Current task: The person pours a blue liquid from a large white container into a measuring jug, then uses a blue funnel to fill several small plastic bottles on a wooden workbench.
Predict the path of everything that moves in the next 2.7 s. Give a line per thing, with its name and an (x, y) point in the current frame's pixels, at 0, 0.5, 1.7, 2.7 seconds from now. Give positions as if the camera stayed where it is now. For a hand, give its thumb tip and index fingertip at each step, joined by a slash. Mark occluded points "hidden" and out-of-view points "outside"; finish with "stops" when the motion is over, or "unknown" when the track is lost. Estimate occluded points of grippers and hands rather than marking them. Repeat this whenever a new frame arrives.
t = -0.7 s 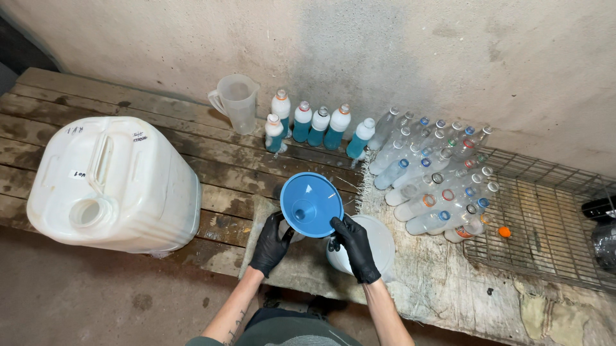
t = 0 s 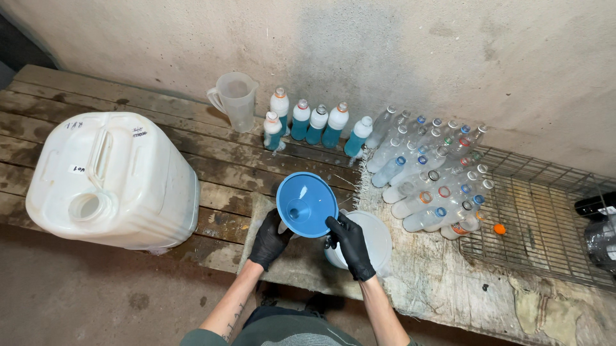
blue plastic funnel: (307, 205) (305, 209) (295, 213) (295, 213)
large translucent measuring jug: (365, 241) (365, 241) (373, 235) (346, 198)
left hand: (295, 224)/(289, 207) (298, 226)/(292, 209) (276, 218)/(278, 216) (288, 220)/(286, 218)
right hand: (328, 219)/(326, 219) (329, 223)/(331, 218) (456, 232)/(435, 219) (365, 151)/(373, 180)

